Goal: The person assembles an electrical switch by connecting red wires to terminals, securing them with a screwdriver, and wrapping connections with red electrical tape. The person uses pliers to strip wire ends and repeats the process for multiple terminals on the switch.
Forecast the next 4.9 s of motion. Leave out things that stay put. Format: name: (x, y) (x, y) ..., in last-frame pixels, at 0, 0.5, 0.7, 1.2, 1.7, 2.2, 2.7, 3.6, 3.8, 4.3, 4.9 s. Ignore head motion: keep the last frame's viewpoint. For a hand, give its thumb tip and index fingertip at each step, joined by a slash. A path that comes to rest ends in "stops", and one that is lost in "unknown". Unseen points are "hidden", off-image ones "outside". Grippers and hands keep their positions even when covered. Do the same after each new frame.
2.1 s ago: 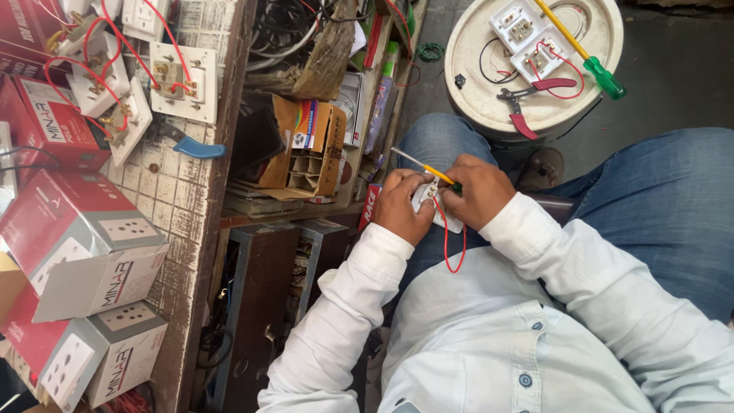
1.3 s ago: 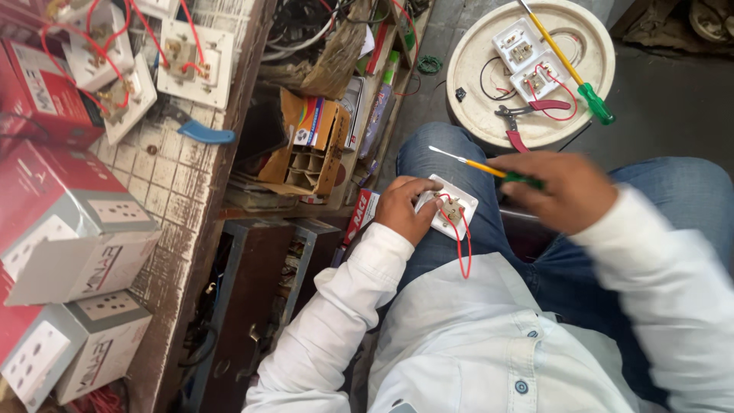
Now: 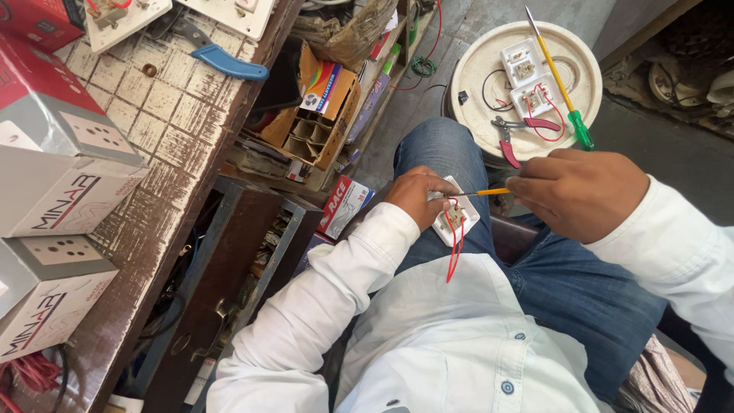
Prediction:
small yellow screwdriver with green handle: (493, 192) (487, 192) (486, 193) (485, 193) (483, 198) (519, 195) (454, 250) (509, 176) (535, 138) (515, 118) (530, 114)
left hand: (447, 206)/(456, 191) (447, 206)/(455, 194) (448, 206)/(457, 194) (447, 208)/(457, 192) (447, 208)/(455, 195) (442, 186)/(443, 168) (377, 209)/(379, 198) (332, 168)/(334, 154) (294, 121)/(290, 118) (265, 118)/(250, 105) (488, 234)/(483, 230)
right hand: (524, 205)/(510, 184) (518, 207)/(529, 194) (507, 210)/(514, 190) (506, 210)/(507, 185) (493, 196)/(504, 198) (493, 217)/(496, 209) (465, 258)/(452, 247) (516, 196)/(504, 187) (536, 162)/(534, 142) (521, 138)/(524, 130) (490, 235)/(488, 196)

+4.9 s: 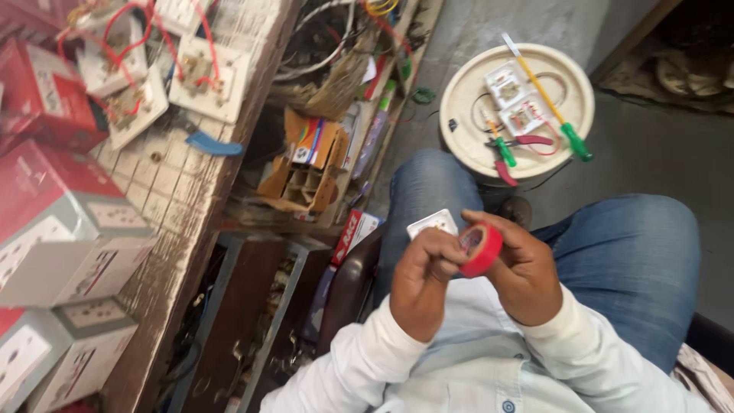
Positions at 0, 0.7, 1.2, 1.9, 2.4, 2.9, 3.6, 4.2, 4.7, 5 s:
roll of red electrical tape: (479, 250) (514, 261) (511, 263) (519, 272) (519, 276) (527, 285) (535, 293) stops
left hand: (454, 261)/(456, 255) (517, 295)/(502, 277) (515, 297)/(498, 281) (509, 304)/(498, 290) (513, 298)/(495, 291) (518, 312)/(502, 293) (508, 318)/(504, 319) (496, 312)/(498, 309) (507, 313)/(493, 311) (498, 313)/(504, 310)
right hand: (471, 258)/(467, 220) (508, 245)/(519, 215) (503, 249)/(504, 225) (501, 257)/(519, 231) (508, 267)/(508, 240) (517, 321)/(525, 303) (508, 307)/(529, 307) (505, 311)/(527, 307) (507, 312)/(527, 309) (501, 317)/(522, 311)

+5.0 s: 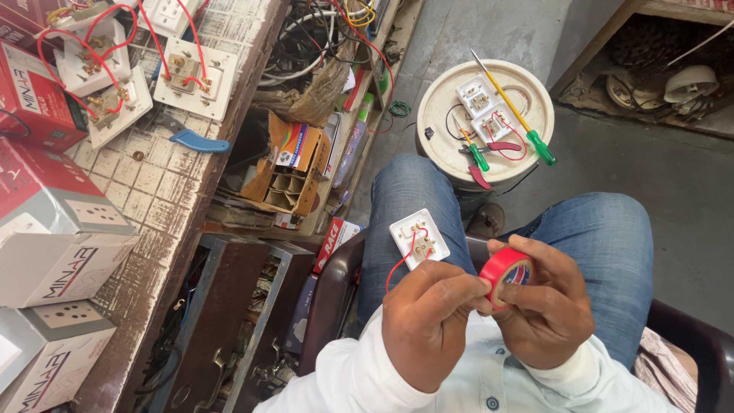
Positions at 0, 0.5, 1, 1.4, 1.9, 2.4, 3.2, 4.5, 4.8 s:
roll of red electrical tape: (506, 275) (501, 279) (503, 272) (508, 279) (501, 275) (509, 278) (508, 265) hidden (287, 93)
short strip of red tape: hidden hidden hidden hidden hidden hidden hidden (393, 197) (375, 245)
left hand: (475, 294)/(480, 288) (460, 290)/(473, 292) (480, 285)/(477, 276) (480, 293)/(476, 286) (480, 301)/(484, 300) (472, 291)/(474, 276) (486, 283)/(477, 260) (394, 182)/(382, 186) (363, 234)/(363, 235)
right hand: (479, 301)/(498, 293) (480, 301)/(496, 292) (488, 315)/(499, 289) (486, 315)/(504, 290) (484, 312)/(501, 288) (492, 320)/(507, 293) (499, 303)/(505, 274) (425, 291)/(418, 267) (305, 113)/(302, 113)

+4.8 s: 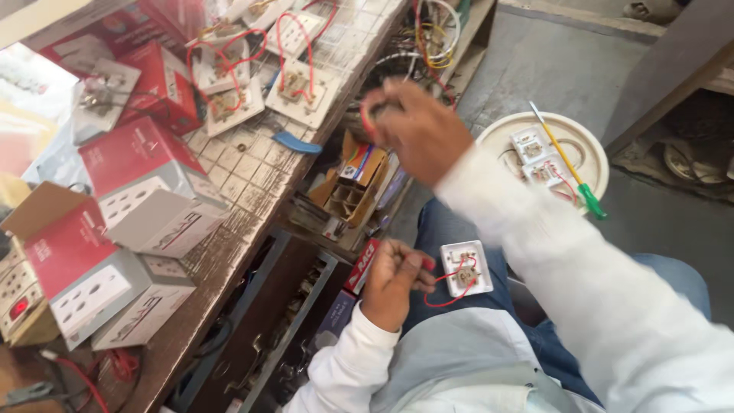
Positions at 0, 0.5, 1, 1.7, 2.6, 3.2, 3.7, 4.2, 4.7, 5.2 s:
white switch plate with red wire loop: (466, 268) (466, 268) (466, 268) (479, 261) (477, 263) (485, 266) (486, 264) (481, 268) (482, 269) (476, 279)
roll of red electrical tape: (378, 115) hidden hidden (377, 57) stops
short strip of red tape: (427, 263) (438, 265) (546, 290) (474, 288) (474, 294) (469, 295) (470, 292) (471, 290) (470, 297) (469, 297)
left hand: (416, 251)/(415, 252) (417, 267)/(426, 267) (476, 288)/(468, 272) (470, 298)/(467, 288) (470, 294)/(471, 288) (467, 294)/(468, 274) (470, 285)/(466, 265) (471, 290)/(470, 272) (466, 298)/(473, 284) (466, 290)/(477, 282)
right hand: (387, 133)/(385, 133) (440, 223)/(438, 212) (538, 291)/(536, 289) (481, 294)/(477, 269) (473, 296)/(478, 293) (472, 298)/(474, 290) (474, 296)/(479, 286) (476, 296)/(475, 287) (469, 301)/(465, 261) (479, 283)/(462, 284)

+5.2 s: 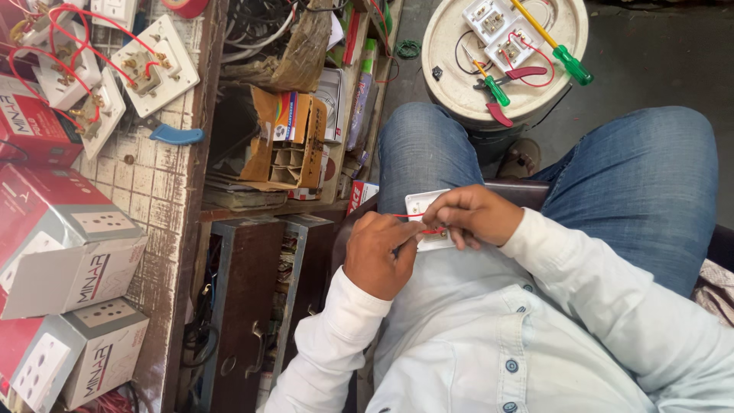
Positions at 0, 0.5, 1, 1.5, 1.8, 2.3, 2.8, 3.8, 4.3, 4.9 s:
left hand: (414, 237)/(423, 226) (418, 237)/(414, 236) (413, 246)/(416, 242) (419, 244)/(414, 242) (419, 235)/(415, 231) (418, 245)/(419, 237) (417, 246)/(415, 245) (405, 241)/(401, 229) (410, 236)/(402, 220) (411, 232)/(399, 220)
right hand: (440, 218)/(426, 222) (431, 246)/(421, 232) (436, 230)/(419, 207) (429, 227)/(419, 205) (441, 234)/(431, 214) (427, 249)/(425, 249) (427, 251)/(430, 245) (426, 236)/(423, 202) (420, 229)/(419, 206) (422, 225)/(419, 216)

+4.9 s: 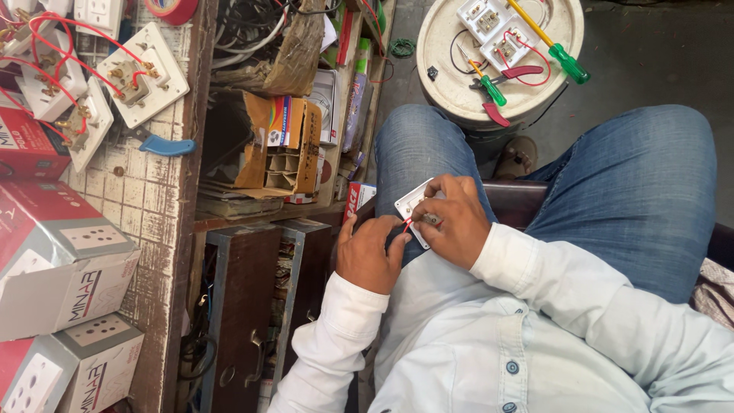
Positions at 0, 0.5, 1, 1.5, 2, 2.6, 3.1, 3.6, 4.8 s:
white switch plate with red wire loop: (421, 211) (428, 216) (419, 223) (418, 220) (414, 218) (433, 208) (148, 2) (132, 14) (132, 14)
small yellow screwdriver with green handle: (483, 78) (483, 78) (483, 78) (483, 78) (483, 78) (483, 78) (483, 78) (483, 78) (454, 45)
left hand: (408, 236)/(397, 224) (406, 232)/(400, 219) (417, 237)/(408, 216) (434, 240)/(426, 221) (425, 231)/(421, 221) (361, 216)/(319, 190) (372, 214)/(361, 195) (392, 203)/(390, 188) (375, 100)/(382, 102)
right hand: (419, 228)/(417, 219) (455, 198)/(451, 178) (431, 217)/(422, 207) (425, 211)/(425, 203) (424, 212)/(424, 199) (451, 194)/(442, 187) outside (541, 100)/(541, 95) (475, 61)/(474, 55)

